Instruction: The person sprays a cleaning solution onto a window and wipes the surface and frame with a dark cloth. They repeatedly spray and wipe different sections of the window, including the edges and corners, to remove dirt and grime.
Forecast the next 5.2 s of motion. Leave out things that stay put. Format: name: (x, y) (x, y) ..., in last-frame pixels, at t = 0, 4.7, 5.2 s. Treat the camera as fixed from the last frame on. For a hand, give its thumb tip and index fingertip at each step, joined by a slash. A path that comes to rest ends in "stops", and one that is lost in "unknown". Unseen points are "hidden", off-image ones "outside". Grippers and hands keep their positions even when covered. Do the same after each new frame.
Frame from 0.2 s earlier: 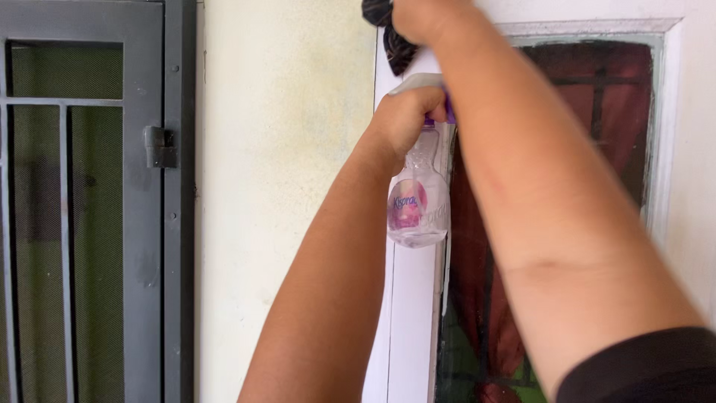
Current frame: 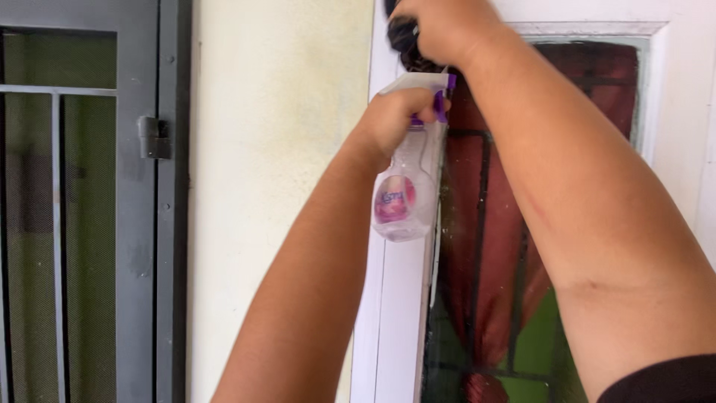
clear spray bottle with purple trigger: (408, 171) (449, 212) (448, 217)
dark cleaning cloth: hidden (670, 118) (682, 211)
left hand: (429, 108)/(438, 117) (462, 157)/(471, 152) (461, 162)/(467, 155)

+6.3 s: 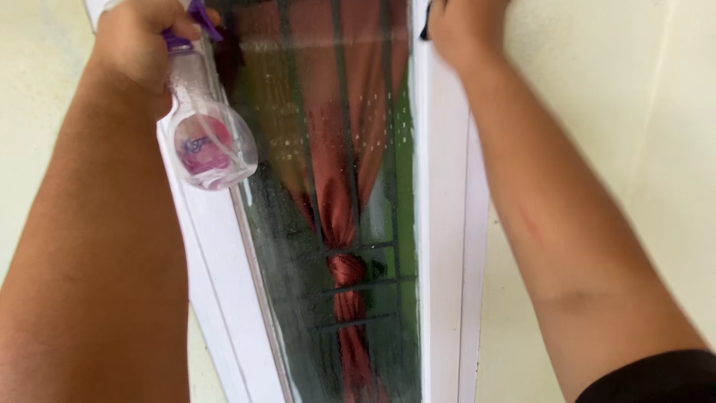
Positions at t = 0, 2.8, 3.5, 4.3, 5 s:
clear spray bottle with purple trigger: (201, 103) (249, 272) (253, 272) (247, 282) (279, 362)
dark cleaning cloth: (426, 25) (443, 158) hidden hidden (432, 212)
left hand: (185, 24)/(205, 22) (231, 236)/(237, 205) (234, 240)/(233, 207) (234, 251)/(239, 223) (260, 341)/(257, 311)
right hand: (432, 16)/outside (428, 214)/(434, 199) unknown

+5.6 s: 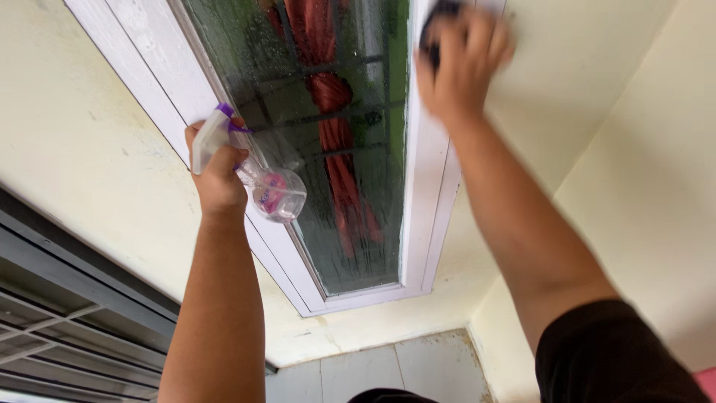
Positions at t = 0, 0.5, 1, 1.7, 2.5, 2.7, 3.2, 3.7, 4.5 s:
clear spray bottle with purple trigger: (257, 174) (251, 176) (252, 176) (273, 209) (278, 220) (277, 222) (281, 221) (282, 226) (313, 283)
dark cleaning cloth: (442, 26) (435, 182) (431, 56) (436, 71) (433, 106) (425, 206) (428, 118) (425, 203) (423, 216)
left hand: (232, 156)/(224, 126) (232, 161)/(221, 130) (233, 160)/(224, 129) (253, 192)/(251, 165) (266, 206)/(261, 182) (264, 209)/(263, 183) (265, 209)/(263, 182) (266, 215)/(265, 186) (304, 274)/(300, 254)
right hand: (421, 59)/(434, 40) (413, 192)/(421, 186) (416, 88)/(429, 76) (405, 101)/(417, 92) (407, 130)/(417, 123) (402, 210)/(410, 207) (408, 133)/(418, 126) (410, 211)/(415, 206) (412, 218)/(413, 218)

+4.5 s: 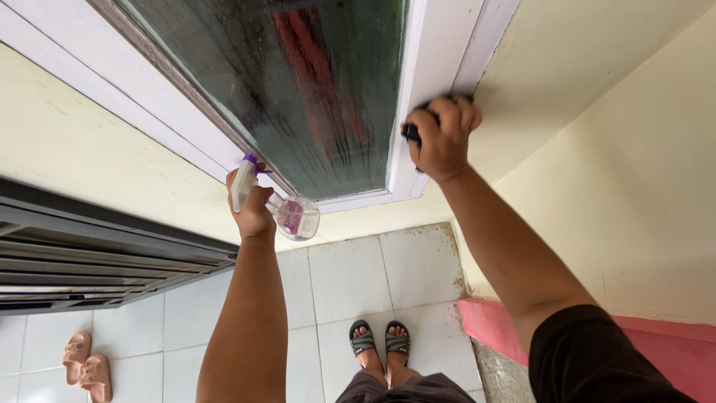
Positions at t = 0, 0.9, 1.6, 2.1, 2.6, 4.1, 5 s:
clear spray bottle with purple trigger: (276, 205) (272, 218) (277, 215) (276, 218) (285, 217) (287, 215) (297, 218)
dark cleaning cloth: (425, 119) (421, 137) (422, 145) (440, 87) (415, 184) (416, 148) (411, 189)
left hand: (263, 194)/(256, 167) (251, 207)/(249, 180) (261, 204)/(259, 179) (260, 201)/(259, 177) (270, 199)/(267, 174) (274, 201)/(267, 179) (285, 209)/(272, 181)
right hand: (410, 121)/(411, 121) (416, 148)/(403, 145) (415, 152)/(407, 149) (434, 90)/(436, 81) (416, 195)/(406, 184) (410, 151)/(412, 149) (409, 191)/(407, 186)

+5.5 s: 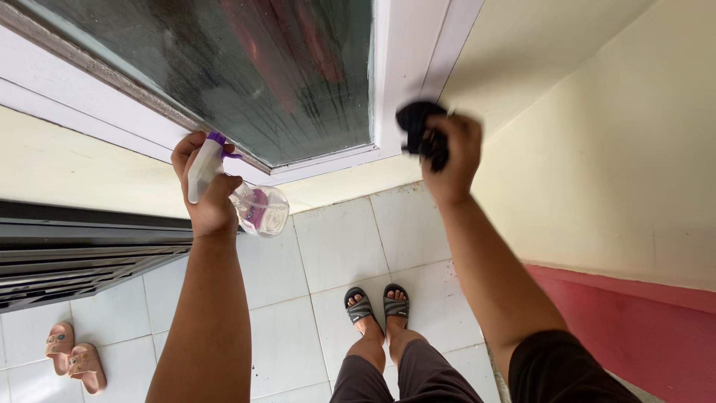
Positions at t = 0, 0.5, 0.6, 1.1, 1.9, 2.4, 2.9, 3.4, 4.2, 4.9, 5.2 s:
clear spray bottle with purple trigger: (243, 197) (243, 195) (245, 204) (248, 199) (266, 203) (268, 205) (263, 204) (269, 214) stops
dark cleaning cloth: (423, 129) (410, 149) (417, 151) (407, 133) (405, 138) (402, 88) (403, 85) (390, 141) (393, 150) (407, 151) (377, 155)
left hand: (231, 185)/(212, 141) (230, 185)/(207, 137) (232, 188)/(207, 136) (241, 191)/(228, 149) (262, 191)/(255, 167) (262, 189)/(258, 166) (260, 188)/(256, 163) (264, 200)/(264, 177) (271, 197)/(271, 178) stops
right hand: (432, 141)/(433, 125) (416, 146)/(427, 138) (418, 149)/(431, 138) (407, 138)/(422, 123) (400, 141)/(414, 122) (398, 90)/(415, 73) (398, 94)/(416, 72) (383, 142)/(399, 127) (383, 153)/(401, 142) (403, 150)/(408, 153) (385, 152)/(385, 149)

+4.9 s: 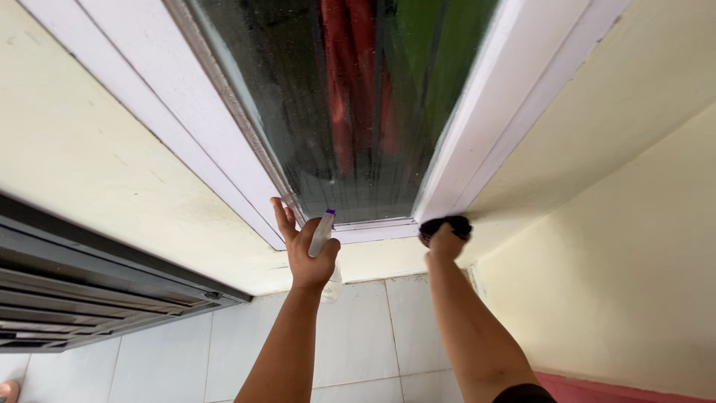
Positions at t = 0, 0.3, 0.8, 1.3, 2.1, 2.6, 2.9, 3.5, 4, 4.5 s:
clear spray bottle with purple trigger: (328, 257) (324, 256) (326, 258) (333, 252) (326, 260) (315, 265) (305, 268) (281, 276) (265, 269) (255, 283)
dark cleaning cloth: (445, 227) (416, 227) (448, 227) (427, 236) (435, 217) (424, 235) (341, 237) (373, 226) (357, 227) (304, 245)
left hand: (326, 241)/(331, 224) (328, 240)/(332, 223) (327, 244)/(332, 226) (334, 239)/(336, 227) (331, 247)/(333, 227) (319, 255)/(325, 237) (308, 257)/(318, 236) (288, 263)/(300, 246) (271, 261)/(286, 244) (267, 267)/(281, 250)
right hand: (442, 225)/(446, 229) (425, 224)/(424, 222) (447, 225)/(444, 224) (431, 234)/(434, 235) (445, 211)/(445, 212) (428, 233)/(446, 228) (339, 236)/(353, 228) (365, 226)/(381, 221) (348, 226)/(364, 218) (296, 252)/(301, 247)

